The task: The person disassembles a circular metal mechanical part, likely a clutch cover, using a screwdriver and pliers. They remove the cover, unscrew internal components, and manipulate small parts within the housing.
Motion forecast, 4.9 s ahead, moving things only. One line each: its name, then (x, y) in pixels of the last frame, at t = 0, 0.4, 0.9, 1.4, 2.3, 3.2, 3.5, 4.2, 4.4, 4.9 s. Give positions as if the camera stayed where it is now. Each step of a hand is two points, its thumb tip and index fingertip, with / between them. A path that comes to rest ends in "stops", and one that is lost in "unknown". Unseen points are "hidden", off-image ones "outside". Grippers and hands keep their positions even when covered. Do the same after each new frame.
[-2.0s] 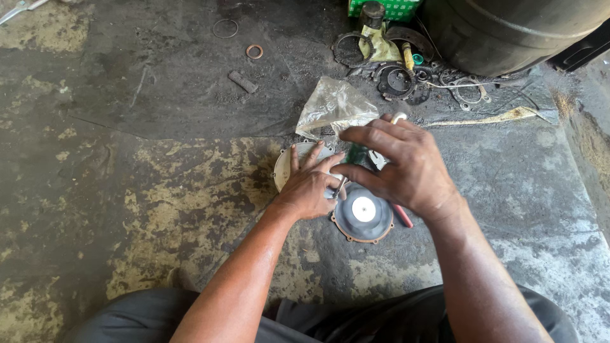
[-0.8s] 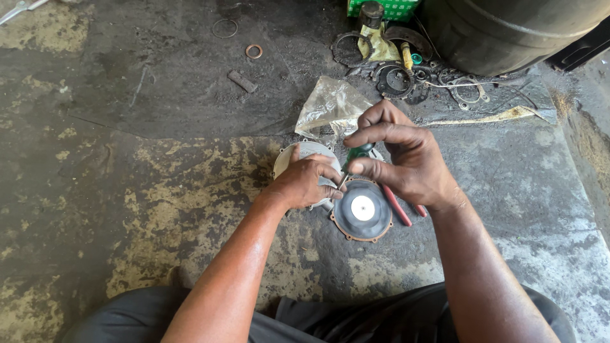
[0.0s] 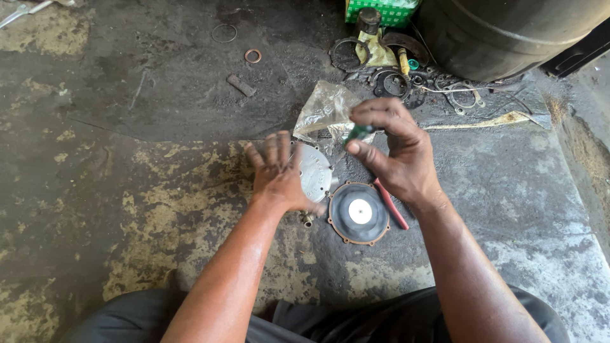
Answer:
green-handled screwdriver: (352, 137) (347, 134) (358, 140) (351, 144) (349, 150) (343, 158) (342, 161) (342, 173) (351, 167) (340, 171)
left hand: (319, 214)/(296, 141) (341, 197)/(301, 143) (339, 196)/(338, 163) (339, 196)/(338, 164) (349, 167)/(351, 153) (347, 195)/(333, 188) (346, 200)/(336, 193) (340, 208)/(335, 194) (342, 204)/(340, 197) (339, 209)/(330, 191)
right hand: (348, 149)/(348, 126) (340, 151)/(349, 99) (353, 138)/(357, 100) (345, 144)/(348, 110) (359, 147)/(349, 125) (345, 146)/(341, 117) (341, 151)/(338, 122) (345, 167)/(334, 152) (343, 177)/(331, 147) (341, 166)/(331, 143)

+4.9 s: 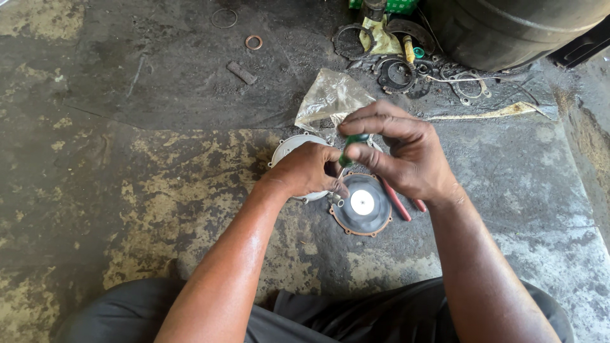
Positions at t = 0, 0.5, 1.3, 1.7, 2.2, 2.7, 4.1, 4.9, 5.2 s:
green-handled screwdriver: (347, 158) (329, 154) (319, 165) (317, 164) (312, 167) (309, 169) (431, 188) (430, 204) (430, 204)
left hand: (343, 198)/(334, 180) (323, 200)/(312, 185) (315, 206)/(311, 190) (318, 201)/(319, 191) (316, 199)/(321, 187) (315, 197)/(322, 191) (295, 200)/(293, 195) (322, 206)/(310, 129) (338, 193)/(297, 130)
right hand: (347, 154)/(338, 129) (336, 157)/(330, 105) (325, 187)/(316, 143) (322, 176)/(315, 152) (329, 162)/(317, 129) (341, 164)/(322, 140) (388, 162)/(396, 164) (342, 158)/(346, 166) (345, 148)/(351, 153)

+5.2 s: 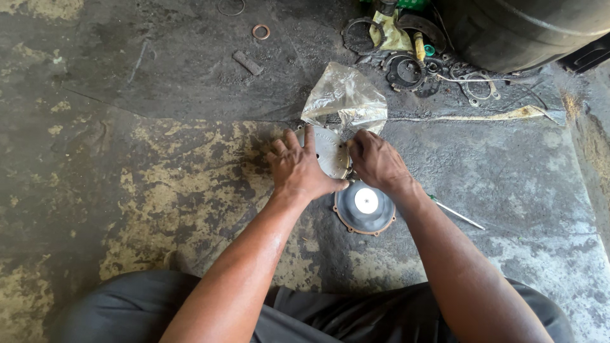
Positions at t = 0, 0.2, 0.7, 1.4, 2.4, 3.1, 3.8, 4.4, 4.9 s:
left hand: (345, 190)/(304, 124) (343, 190)/(305, 123) (341, 192)/(306, 123) (342, 193)/(307, 124) (343, 193)/(307, 124) (328, 155)/(325, 129) (339, 130)/(333, 128) stops
right hand: (353, 144)/(359, 149) (344, 142)/(354, 144) (349, 142)/(350, 134) (355, 136)/(342, 135) (350, 142)/(341, 140) (343, 160)/(353, 171) (343, 176)/(356, 175) (345, 172)/(354, 175) (345, 174)/(348, 171)

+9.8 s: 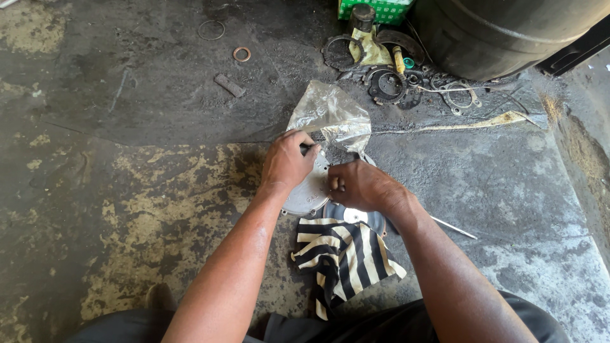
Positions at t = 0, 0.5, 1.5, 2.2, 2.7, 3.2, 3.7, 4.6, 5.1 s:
bunch of small dark screws: hidden hidden (334, 163) (347, 159) (356, 157) (356, 166) (354, 168) (354, 169) hidden
left hand: (318, 149)/(311, 150) (316, 151)/(312, 140) (318, 149)/(315, 142) (314, 142)/(311, 137) (364, 169)/(354, 147) (329, 165)/(320, 165) (330, 163)/(320, 163) (330, 161)/(324, 154) (312, 215)/(311, 193)
right hand: (333, 194)/(333, 190) (342, 163)/(340, 160) (335, 165)/(332, 159) (325, 163)/(338, 166) (366, 124)/(356, 143) (349, 139)/(349, 157) (351, 136)/(345, 163) (350, 135)/(343, 163) (335, 163)/(341, 173)

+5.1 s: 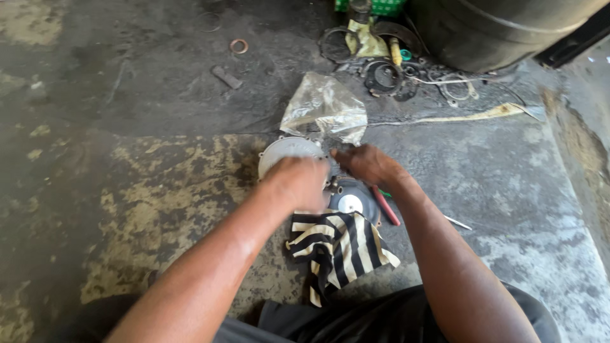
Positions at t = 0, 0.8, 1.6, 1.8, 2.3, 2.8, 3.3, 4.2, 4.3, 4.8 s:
round silver metal cover: (294, 168) (294, 168) (294, 168) (294, 168) (294, 168) (294, 168) (294, 168) (300, 163) (299, 159) (229, 154)
left hand: (311, 202)/(311, 180) (329, 200)/(309, 186) (331, 203)/(309, 188) (317, 194)/(306, 194) (321, 196)/(295, 207) (325, 199)/(294, 209) (320, 179)/(298, 197) (328, 202)/(311, 133) (328, 188)/(306, 129) (261, 176)/(229, 125)
right hand: (335, 151)/(342, 162) (332, 156)/(347, 175) (351, 124)/(345, 156) (351, 124)/(346, 155) (349, 128)/(344, 155) (347, 130)/(344, 156) (338, 134)/(342, 165) (348, 171)/(350, 160) (352, 170)/(353, 158) (322, 163)/(334, 166)

